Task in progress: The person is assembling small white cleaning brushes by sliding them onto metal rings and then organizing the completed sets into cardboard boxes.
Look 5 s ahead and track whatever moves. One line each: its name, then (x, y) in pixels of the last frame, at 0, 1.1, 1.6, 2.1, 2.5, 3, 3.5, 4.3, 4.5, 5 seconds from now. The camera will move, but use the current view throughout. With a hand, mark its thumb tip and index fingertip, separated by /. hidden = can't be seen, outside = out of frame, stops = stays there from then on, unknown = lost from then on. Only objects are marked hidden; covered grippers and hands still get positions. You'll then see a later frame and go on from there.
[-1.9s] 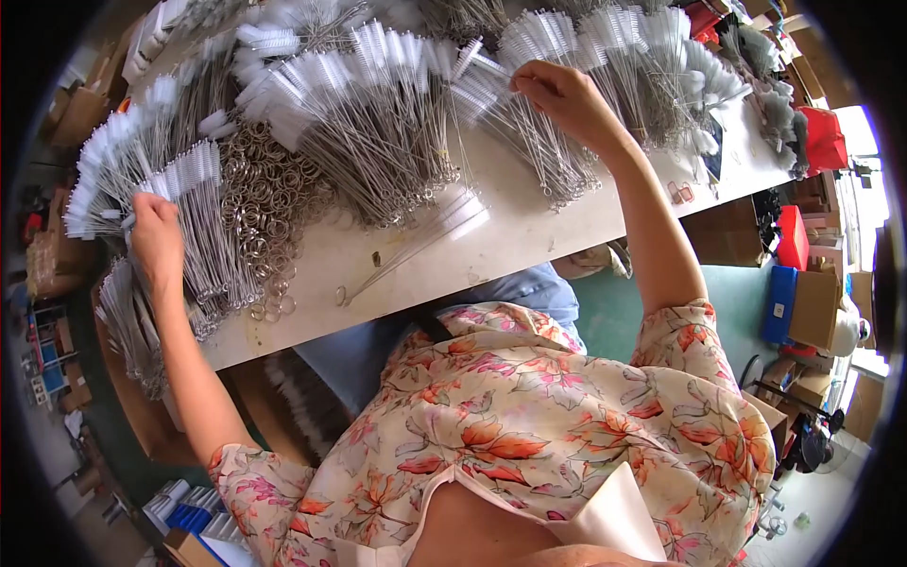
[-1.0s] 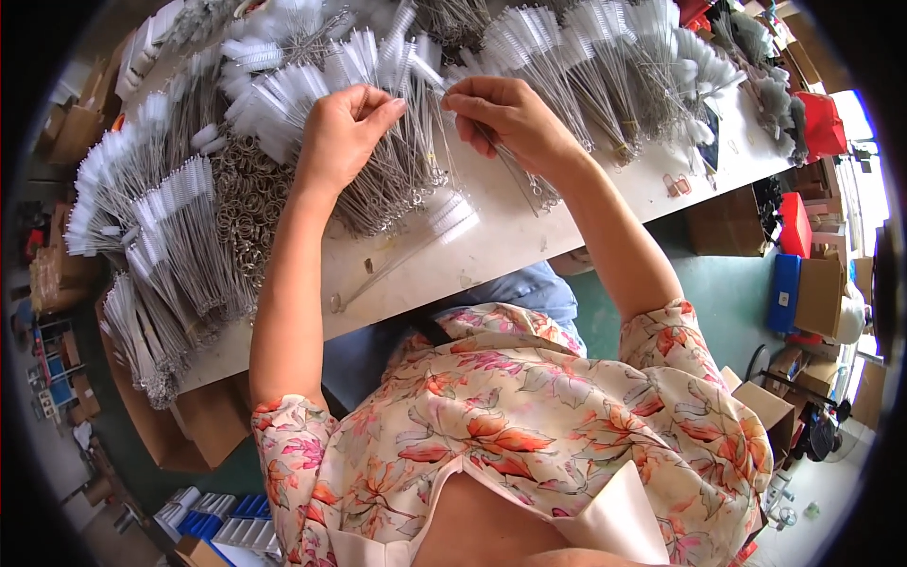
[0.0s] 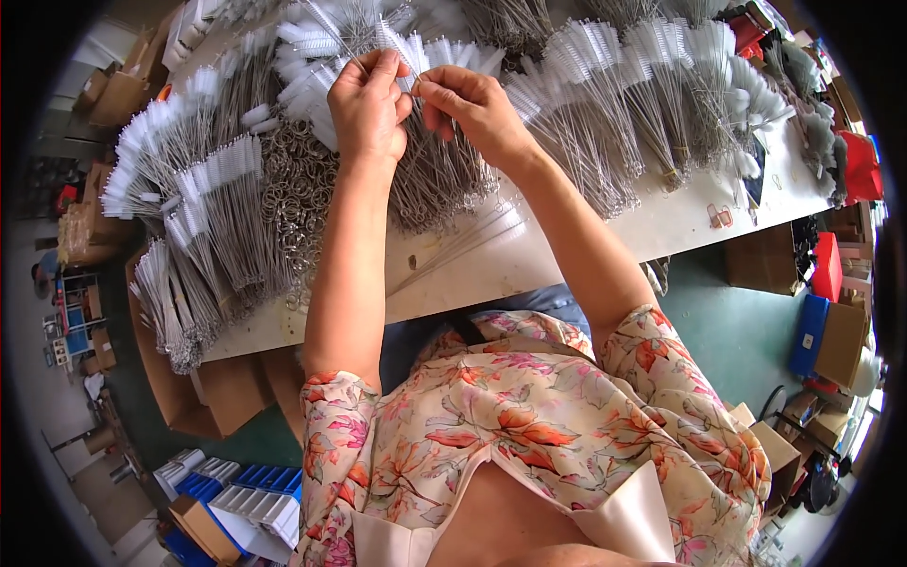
slim white wire brush: (347, 54) (256, 124) (254, 139) (231, 153) (175, 204) (173, 216) (159, 205) (220, 182) (218, 183) (196, 229)
white bristle wire brush: (415, 88) (314, 161) (328, 182) (326, 155) (333, 156) (342, 179) (347, 208) (362, 217) (384, 218) (413, 191)
white bristle wire brush: hidden (431, 68) (374, 131) (374, 144) (396, 147) (392, 161) (369, 184) (355, 197) (356, 198) (345, 213)
left hand: (393, 51)/(391, 60) (272, 121)/(273, 104) (254, 149)/(288, 117) (270, 143)/(303, 111) (276, 150)/(254, 118) (211, 166)/(239, 142) (198, 174)/(235, 134) (288, 144)/(301, 134) (286, 152)/(290, 135) (258, 166)/(265, 165)
right hand: (425, 86)/(415, 97) (440, 61)/(418, 78) (384, 121)/(358, 148) (372, 157)/(367, 159) (384, 162)/(389, 147) (386, 180)/(387, 171) (387, 184)/(366, 212) (386, 194)/(363, 226) (396, 203)/(369, 232) (372, 206)/(342, 230)

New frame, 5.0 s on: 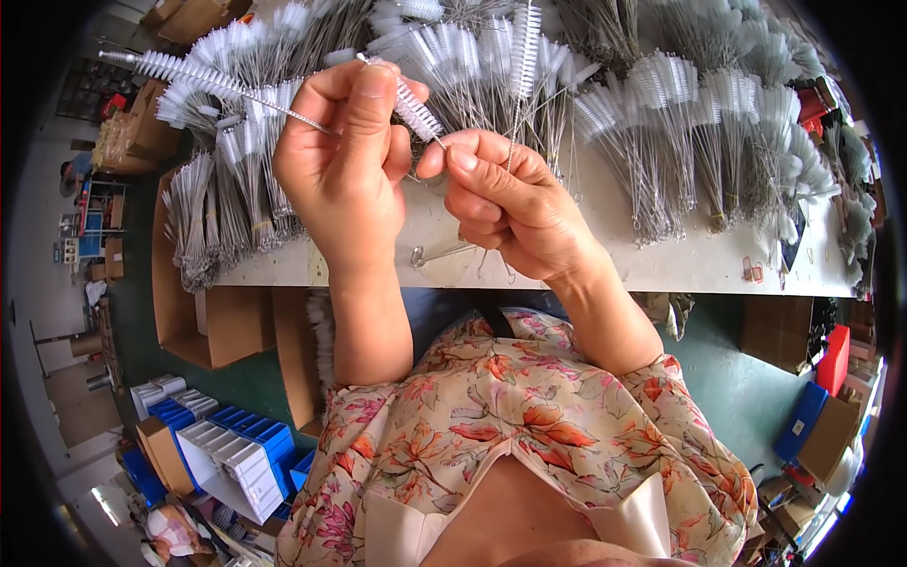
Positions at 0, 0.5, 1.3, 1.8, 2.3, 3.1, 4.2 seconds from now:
slim white wire brush: (291, 113) (321, 111) (341, 118) (344, 117) (331, 160) (278, 216) hidden
white bristle wire brush: (510, 149) (527, 163) (534, 166) (518, 163) (536, 67) hidden hidden
left hand: (379, 74)/(381, 79) (432, 104)/(428, 88) (440, 128)/(442, 96) (432, 123)/(442, 99) (341, 139)/(363, 115) (282, 225)/(311, 202) (341, 166)/(371, 146)
right hand: (468, 150)/(431, 165) (470, 154)/(438, 170) (470, 158)/(457, 177) (463, 152)/(444, 178) (522, 65)/(506, 61) (746, 81)/(737, 80) unknown

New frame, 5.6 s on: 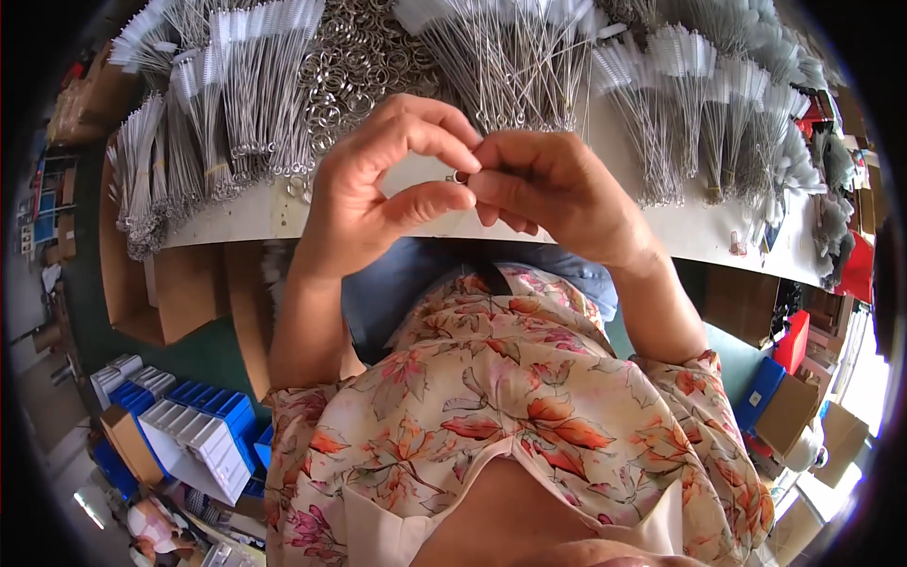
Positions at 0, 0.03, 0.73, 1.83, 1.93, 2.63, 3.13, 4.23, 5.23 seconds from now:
metal ring with white brushes: (456, 179) (456, 180) (498, 200) (463, 221) (464, 221) (401, 216) (369, 231) (287, 319) (341, 346)
left hand: (478, 231)/(477, 141) (472, 220)/(466, 167) (398, 193)/(398, 193) (397, 196)/(393, 126) (396, 185)/(396, 122) (340, 167)/(363, 167) (299, 252)/(312, 231) (295, 295)/(294, 292) (355, 336)/(349, 334)
right hand: (476, 187)/(467, 196) (475, 188)/(468, 201) (448, 227)/(446, 219) (448, 167)/(439, 168) (441, 177)/(439, 177) (412, 192)/(407, 195) (340, 248)/(335, 238) (337, 235)/(334, 233) (351, 236)/(349, 235)

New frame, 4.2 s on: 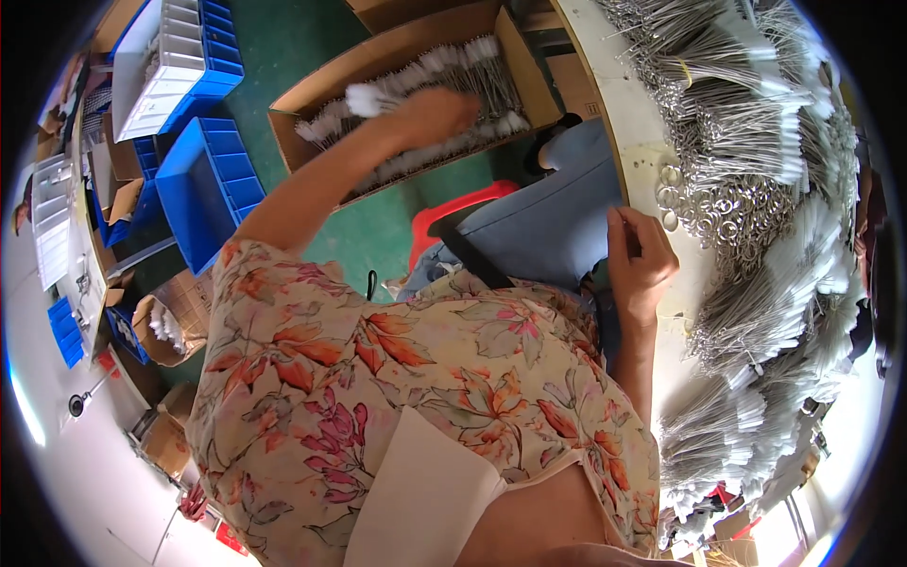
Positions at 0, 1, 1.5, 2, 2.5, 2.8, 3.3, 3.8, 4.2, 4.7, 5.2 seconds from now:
metal ring with white brushes: (404, 103) (356, 150) hidden hidden hidden hidden hidden hidden hidden hidden hidden
ringed set of white brushes: hidden hidden hidden hidden hidden (388, 126) (388, 131) (386, 136) (383, 129) (384, 124) (385, 102)
left hand: (466, 120)/(465, 116) (385, 168)/(383, 160) (348, 131)/(310, 134) (358, 130)/(320, 134) (391, 129)/(388, 135) (386, 121)/(380, 125) (378, 122)/(376, 126) (385, 125)/(392, 128) (385, 125)/(387, 125) (382, 109)/(387, 110) (370, 91)/(379, 88)
right hand: (617, 213)/(621, 213) (620, 231)/(623, 230) (637, 242)/(637, 242) (640, 252)/(642, 254) (630, 247)/(634, 249) (633, 245)/(634, 247) (633, 246)/(634, 247) (633, 247)/(634, 244) (632, 245)/(633, 243) (629, 244)/(631, 243) (628, 239)/(627, 237)

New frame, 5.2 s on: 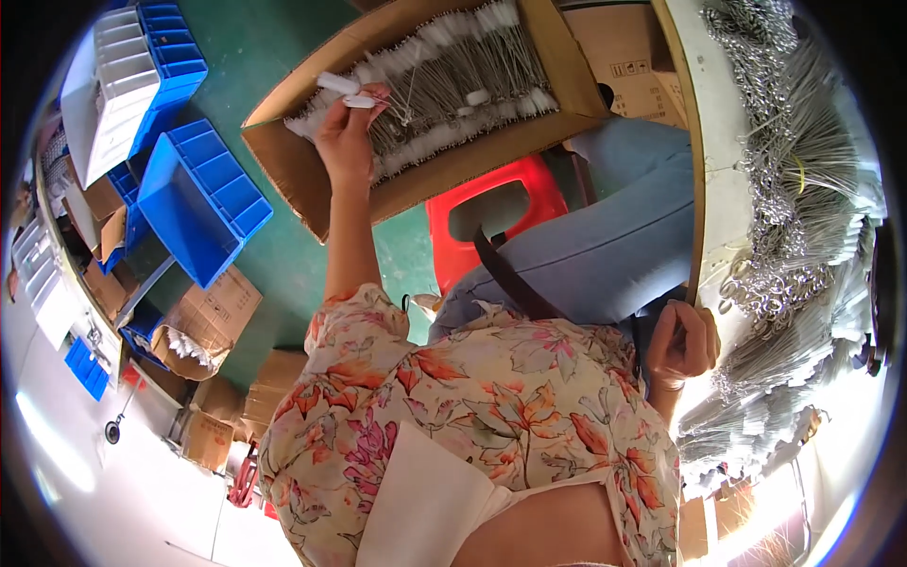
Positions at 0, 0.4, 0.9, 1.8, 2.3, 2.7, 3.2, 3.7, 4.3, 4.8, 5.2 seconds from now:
ringed set of white brushes: (385, 108) (434, 175) (452, 176) (456, 181) (457, 177) (455, 174) (441, 134) (373, 116) hidden hidden hidden
left hand: (364, 96)/(374, 91) (328, 134)/(348, 119) (421, 165)/(434, 158) (441, 169)/(441, 153) (439, 170)/(442, 150) (441, 166)/(442, 150) (457, 150)/(453, 127) (385, 100)/(361, 105) (383, 98)/(379, 99) (526, 75)/(536, 69) (500, 94)/(497, 75)
right hand: (677, 303)/(677, 303) (505, 222)/(476, 238) (484, 201)/(480, 204) (486, 200)/(480, 213) (486, 193)/(484, 207) (483, 190)/(473, 201) (468, 197)/(459, 202) (470, 209)/(462, 212) (461, 216)/(455, 222) (452, 224)/(450, 226) (468, 210)/(459, 212)

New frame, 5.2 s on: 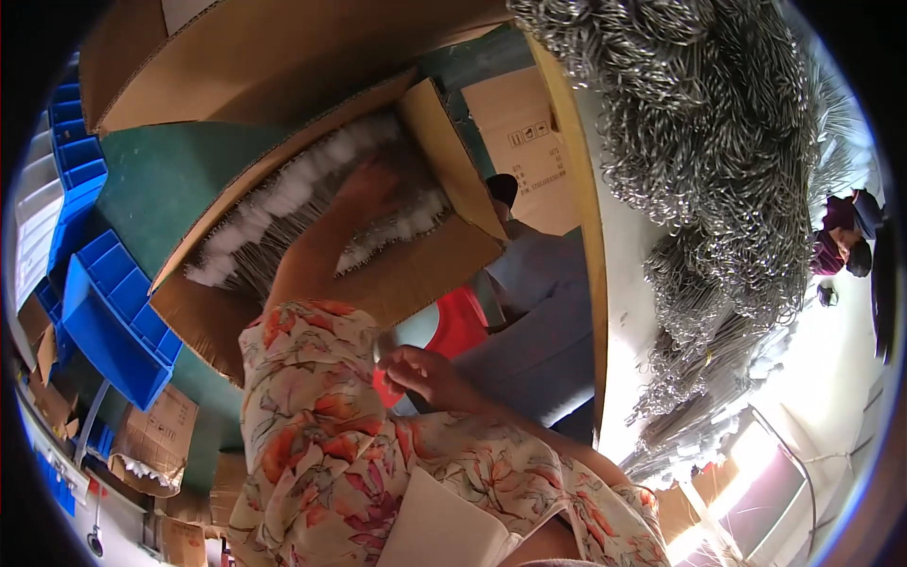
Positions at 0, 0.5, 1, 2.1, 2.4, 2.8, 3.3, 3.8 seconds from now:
small white wire brush: hidden hidden hidden hidden hidden (801, 176) (817, 181) (841, 216)
thick white wire brush: hidden hidden hidden hidden hidden hidden (754, 316) (788, 346)
left hand: (404, 203)/(399, 179) (373, 206)/(381, 179) (382, 207)/(370, 175) (275, 252)/(269, 257) (302, 208)/(247, 54) (794, 189)/(796, 178) (809, 185)/(799, 179) (834, 223)/(827, 216)
right hand: (389, 372)/(381, 369) (391, 370)/(380, 370) (386, 384)/(377, 378) (434, 449)/(416, 431) (620, 501)/(612, 491) (706, 454)/(708, 441) (756, 321)/(748, 316) (789, 347)/(783, 343)

